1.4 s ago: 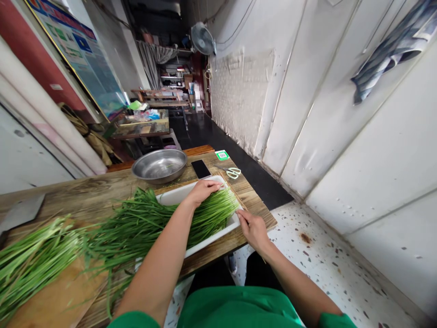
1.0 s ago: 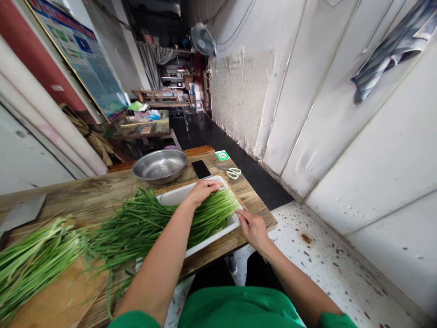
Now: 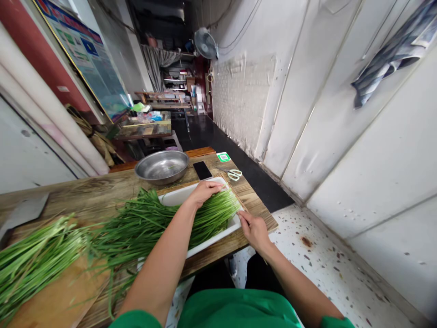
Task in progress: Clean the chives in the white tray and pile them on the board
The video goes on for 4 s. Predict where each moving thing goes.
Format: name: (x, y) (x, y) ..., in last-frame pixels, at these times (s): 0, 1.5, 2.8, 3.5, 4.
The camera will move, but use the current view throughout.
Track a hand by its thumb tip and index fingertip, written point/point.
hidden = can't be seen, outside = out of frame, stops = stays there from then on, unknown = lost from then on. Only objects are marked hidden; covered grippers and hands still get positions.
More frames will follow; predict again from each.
bunch of green chives on a skewer: (206, 215) (206, 221) (204, 222) (211, 225) (212, 216)
left hand: (223, 189)/(224, 186) (218, 201)/(218, 201) (216, 194)/(219, 195) (231, 204)/(227, 205) (227, 191)/(227, 194)
right hand: (241, 217)/(235, 215) (243, 234)/(238, 227) (239, 251)/(234, 243) (242, 249)/(238, 245) (246, 223)/(240, 220)

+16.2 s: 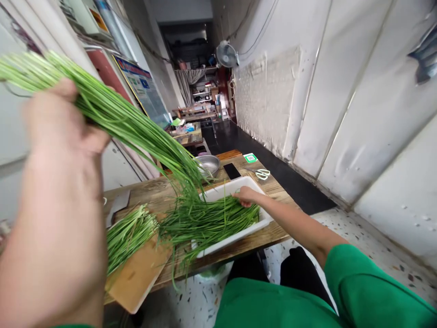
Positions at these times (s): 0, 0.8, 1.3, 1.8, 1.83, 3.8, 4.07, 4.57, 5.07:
bunch of green chives on a skewer: hidden hidden (218, 152) (194, 164) (188, 165) (151, 225) stops
thin bamboo skewer: hidden hidden hidden hidden hidden hidden (263, 182) (258, 179) (264, 153)

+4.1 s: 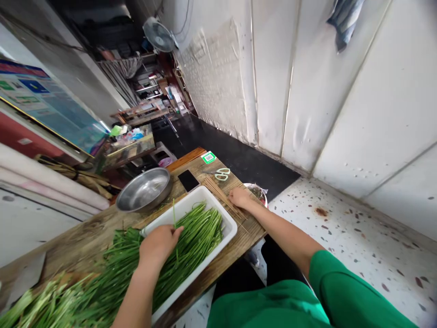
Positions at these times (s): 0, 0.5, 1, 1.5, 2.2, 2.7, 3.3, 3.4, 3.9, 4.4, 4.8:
thin bamboo skewer: (222, 190) (215, 188) (206, 163) (220, 215) (218, 242) (216, 243) (231, 275) (231, 274) (230, 255) stops
single chive stalk: (174, 220) (165, 226) hidden hidden hidden hidden hidden hidden hidden hidden hidden
left hand: (184, 227)/(177, 238) (168, 228)/(168, 230) (141, 261)/(139, 259) (208, 225)/(210, 222) (201, 221)/(203, 218) (199, 222)/(201, 220) (199, 220)/(202, 218) (198, 220)/(200, 217) (195, 221)/(197, 219) stops
right hand: (230, 197)/(232, 199) (221, 191)/(224, 189) (218, 182)/(216, 182) (237, 239)/(231, 226) (236, 259)/(226, 245) (231, 258)/(223, 245) (210, 241)/(209, 229) (210, 238)/(208, 229) (208, 232)/(205, 225) stops

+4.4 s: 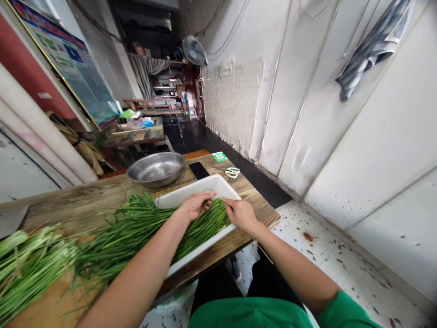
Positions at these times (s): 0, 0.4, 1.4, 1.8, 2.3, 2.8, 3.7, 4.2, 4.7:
thin bamboo skewer: (246, 229) (245, 228) (227, 203) (228, 200) (231, 208) (235, 215) stops
left hand: (216, 195)/(216, 195) (215, 195)/(214, 195) (214, 194)/(217, 194) (212, 199)/(214, 200) (211, 201)/(211, 204) (208, 198)/(216, 190) (223, 193)/(225, 193) (223, 192)/(223, 194) (222, 193)/(222, 196)
right hand: (227, 205)/(222, 203) (226, 206)/(221, 203) (226, 204)/(224, 205) (229, 201)/(228, 207) (234, 210)/(233, 216) (240, 218)/(238, 226) (243, 217)/(242, 228) stops

